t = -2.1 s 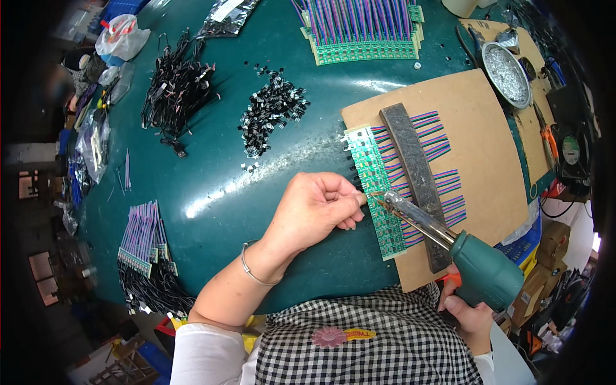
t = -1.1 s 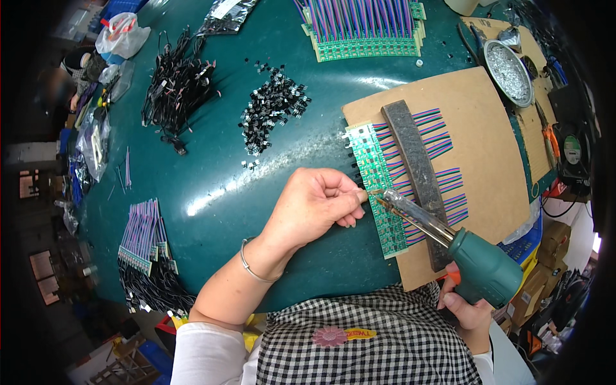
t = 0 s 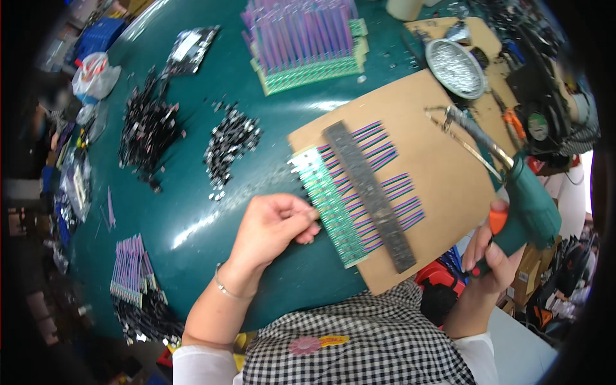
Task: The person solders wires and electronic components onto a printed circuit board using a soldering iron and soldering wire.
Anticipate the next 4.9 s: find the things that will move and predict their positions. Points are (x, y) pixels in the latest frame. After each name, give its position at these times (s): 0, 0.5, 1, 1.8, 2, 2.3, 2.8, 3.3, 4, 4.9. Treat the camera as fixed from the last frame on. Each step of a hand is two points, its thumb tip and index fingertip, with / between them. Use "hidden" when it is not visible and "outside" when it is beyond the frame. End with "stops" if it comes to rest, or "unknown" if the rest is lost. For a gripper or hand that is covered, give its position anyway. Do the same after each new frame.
green soldering gun: (525, 188) (528, 127) (511, 201) (362, 222) (368, 224) (372, 227) (427, 241) (461, 262) (445, 263) (449, 259)
small black electronic component: (212, 196) (212, 196) (219, 200) (360, 286) (374, 285) (376, 280) (333, 250) (323, 223) stops
left hand: (314, 211)/(314, 217) (307, 212)/(310, 218) (219, 201)/(216, 196) (335, 274)/(326, 270) (354, 281)/(342, 279) (356, 285)/(356, 279) (324, 250)/(323, 252) (321, 223)/(320, 230) stops
right hand: (494, 246)/(495, 200) (503, 162)/(510, 144) (479, 251)/(491, 206) (363, 277)/(368, 265) (365, 279)/(372, 263) (371, 281)/(380, 259) (404, 291)/(408, 277) (434, 310)/(440, 266) (416, 307)/(425, 277) (420, 303)/(428, 266)

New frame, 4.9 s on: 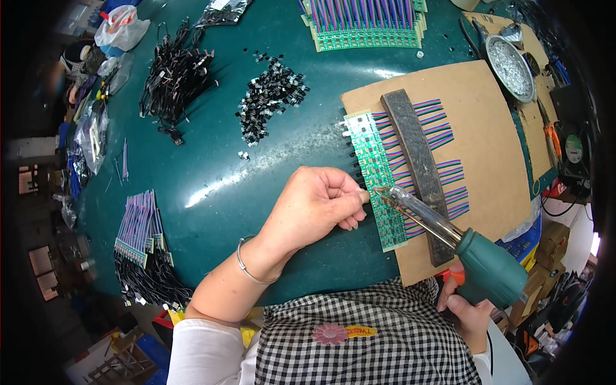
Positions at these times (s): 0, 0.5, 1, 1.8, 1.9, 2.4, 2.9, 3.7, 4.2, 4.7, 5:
green soldering gun: (480, 259) (496, 255) (489, 258) (498, 248) (497, 247) (490, 266) (482, 272) (478, 272) (474, 275) (475, 272) (492, 267)
small black electronic component: (242, 154) (242, 154) (242, 154) (247, 154) (248, 154) (364, 208) (370, 204) stops
left hand: (365, 194)/(361, 203) (364, 194)/(362, 201) (363, 194)/(362, 201) (248, 162)/(236, 155) (246, 161)/(236, 155) (357, 209)/(358, 204) (366, 202)/(352, 192) (365, 204)/(349, 191) stops
right hand: (446, 300)/(457, 262) (460, 303)/(464, 262) (455, 302)/(463, 259) (465, 293)/(475, 250) (465, 293)/(474, 252) (453, 309)/(465, 265) (444, 310)/(460, 272) (437, 308)/(454, 275) (435, 306)/(443, 288) (438, 305)/(453, 272) (457, 309)/(466, 269)

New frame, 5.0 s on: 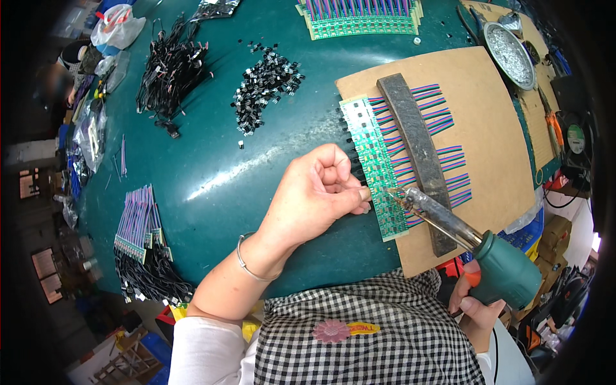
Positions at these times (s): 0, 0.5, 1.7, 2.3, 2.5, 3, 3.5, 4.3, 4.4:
green soldering gun: (498, 260) (482, 259) (531, 238) (493, 248) (484, 250) (572, 207) (582, 128) (528, 217) (528, 220)
small black electronic component: (241, 143) (241, 143) (241, 143) (241, 143) (241, 143) (241, 143) (241, 143) (245, 141) (269, 153)
left hand: (365, 192)/(344, 178) (365, 191)/(344, 178) (362, 191)/(342, 177) (363, 191)/(343, 178) (361, 191)/(341, 180) (359, 192)/(339, 179) (351, 194)/(340, 180) (246, 147)/(243, 144) (269, 158)/(266, 157)
right hand: (461, 304)/(470, 262) (447, 299)/(460, 264) (490, 296)/(494, 249) (459, 295)/(468, 255) (453, 296)/(464, 253) (539, 254)/(542, 207) (560, 164)/(563, 141) (494, 269)/(506, 220) (491, 276)/(502, 225)

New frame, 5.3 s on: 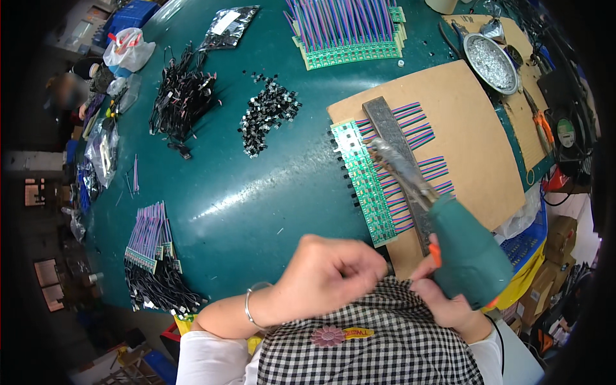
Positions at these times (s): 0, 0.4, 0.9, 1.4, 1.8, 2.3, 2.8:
green soldering gun: (460, 236) (485, 259) (479, 265) (472, 265) (486, 263) (497, 254) (492, 239)
small black electronic component: (386, 269) (362, 213) (364, 214) (364, 214) (365, 212) (369, 215) (370, 215)
left hand: (381, 277)/(383, 274) (357, 212)/(356, 217) (359, 213)/(359, 218) (358, 213)/(358, 217) (360, 211)/(357, 216) (356, 212)/(355, 216) (264, 154)/(255, 152)
right hand: (409, 291)/(424, 242) (453, 306)/(462, 260) (448, 307)/(460, 271) (441, 304)/(453, 277) (452, 304)/(462, 272) (464, 298)/(471, 257) (464, 286)/(474, 245)

